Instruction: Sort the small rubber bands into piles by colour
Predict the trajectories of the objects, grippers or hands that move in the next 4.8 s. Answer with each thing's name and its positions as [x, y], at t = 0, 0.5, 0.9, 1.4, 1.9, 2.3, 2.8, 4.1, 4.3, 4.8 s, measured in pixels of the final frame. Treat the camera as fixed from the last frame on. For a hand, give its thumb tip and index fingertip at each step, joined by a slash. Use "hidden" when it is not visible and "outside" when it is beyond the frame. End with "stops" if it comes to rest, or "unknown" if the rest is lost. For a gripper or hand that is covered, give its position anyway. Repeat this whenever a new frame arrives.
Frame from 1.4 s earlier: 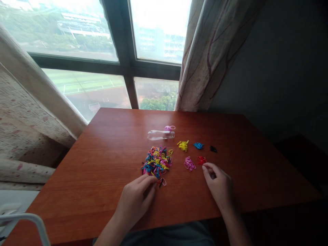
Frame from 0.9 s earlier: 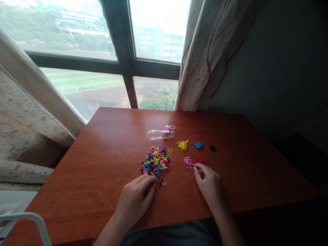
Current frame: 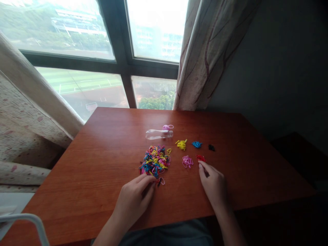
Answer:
left hand: [153, 185]/[157, 184] [154, 186]/[157, 184] [156, 188]/[157, 188] [155, 185]/[159, 180] [150, 182]/[153, 179] [146, 182]/[148, 180] [145, 183]/[147, 183] [166, 153]/[168, 154] [151, 169]/[152, 169] [147, 180]/[150, 179]
right hand: [202, 167]/[198, 162] [178, 178]/[172, 176] [178, 177]/[172, 177] [178, 177]/[172, 176] [178, 177]/[172, 177] [178, 177]/[172, 176] [178, 178]/[172, 177] [170, 183]/[164, 183] [167, 186]/[164, 188] [163, 182]/[160, 182]

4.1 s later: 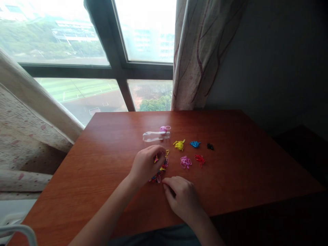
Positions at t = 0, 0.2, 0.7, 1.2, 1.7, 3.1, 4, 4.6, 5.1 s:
pink rubber band: [159, 179] [159, 179] [155, 181] [157, 178] [188, 167] hidden hidden hidden hidden
red rubber band: hidden hidden hidden hidden hidden [154, 181] [157, 182] [189, 159] [195, 157]
left hand: [162, 155]/[164, 156] [147, 172]/[149, 172] [144, 183]/[148, 183] [145, 183]/[149, 183] [145, 183]/[145, 186] [149, 187]/[152, 186] [153, 184]/[154, 185] [186, 161]/[186, 163] [190, 159]/[190, 158]
right hand: [167, 185]/[162, 186] [165, 189]/[162, 190] [161, 184]/[158, 184] [164, 179]/[161, 182] [193, 167]/[192, 169] [181, 176]/[180, 180] [178, 179]/[173, 180] [179, 182]/[176, 186] [178, 182]/[174, 185]

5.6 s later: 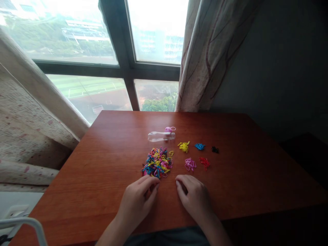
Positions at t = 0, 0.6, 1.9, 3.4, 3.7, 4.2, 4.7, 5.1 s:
blue rubber band: hidden hidden [157, 177] [157, 182] [169, 179] [202, 147] hidden hidden
left hand: [155, 186]/[160, 186] [151, 185]/[155, 185] [152, 184]/[155, 177] [150, 185]/[154, 183] stops
right hand: [180, 182]/[175, 183] [177, 180]/[172, 182] [178, 181]/[173, 182] [163, 186]/[160, 190] [175, 182]/[172, 184] [205, 148]/[204, 149] [203, 157]/[202, 158] [190, 177]/[187, 178]

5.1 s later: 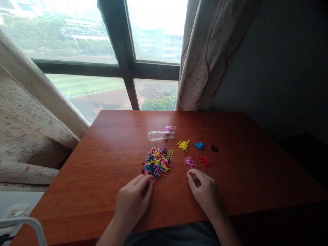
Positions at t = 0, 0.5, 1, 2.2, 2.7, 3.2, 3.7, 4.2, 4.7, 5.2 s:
yellow rubber band: [154, 180] [163, 175] [171, 170] stops
black rubber band: hidden hidden hidden hidden hidden [169, 170] [170, 173] [219, 153] [216, 151] hidden
left hand: [151, 183]/[154, 181] [162, 179]/[165, 179] [163, 177]/[166, 177] [166, 171]/[170, 171] [149, 185]/[154, 184] [150, 186]/[155, 185] [150, 186]/[154, 185] [150, 186]/[154, 185] [150, 186]/[155, 185] [153, 185]/[157, 184]
right hand: [190, 175]/[187, 177] [189, 176]/[186, 177] [189, 175]/[186, 177] [189, 176]/[185, 177] [180, 175]/[176, 176] [172, 172]/[169, 175] [175, 176]/[172, 178] [222, 155]/[222, 156] [219, 152]/[218, 154] [202, 164]/[200, 164]

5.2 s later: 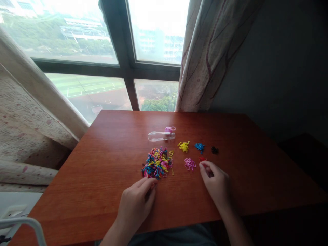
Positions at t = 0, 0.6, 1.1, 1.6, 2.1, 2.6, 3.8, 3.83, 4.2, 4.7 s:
yellow rubber band: [172, 172] [177, 164] [180, 158] [184, 142] hidden hidden hidden hidden hidden hidden
pink rubber band: hidden hidden hidden hidden [164, 176] [164, 176] [164, 179] [165, 180] [182, 169] [191, 167]
left hand: [153, 186]/[157, 185] [173, 176]/[171, 178] [176, 161]/[174, 163] [181, 142]/[179, 142] [160, 166]/[161, 164] [149, 183]/[152, 181] stops
right hand: [202, 165]/[201, 165] [186, 176]/[182, 177] [185, 176]/[182, 177] [186, 176]/[182, 176] [185, 177]/[182, 177] [180, 179]/[175, 180] [171, 181]/[169, 185] [172, 182]/[169, 185] [188, 173]/[185, 174] [195, 168]/[193, 168]

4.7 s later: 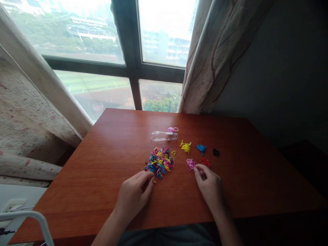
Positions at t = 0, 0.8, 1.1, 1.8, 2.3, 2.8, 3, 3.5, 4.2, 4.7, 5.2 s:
left hand: [152, 179]/[154, 179] [151, 178]/[154, 177] [150, 174]/[151, 167] [141, 175]/[143, 168] [136, 173]/[136, 174] [158, 174]/[160, 172] [152, 173]/[155, 169] [152, 176]/[155, 173] stops
right hand: [196, 169]/[194, 169] [180, 177]/[176, 178] [179, 178]/[175, 179] [180, 178]/[176, 179] [179, 178]/[175, 178] [176, 175]/[171, 170] [171, 174]/[165, 169] [169, 182]/[164, 182] [167, 178]/[166, 177] [170, 180]/[167, 181] [174, 181]/[171, 182]

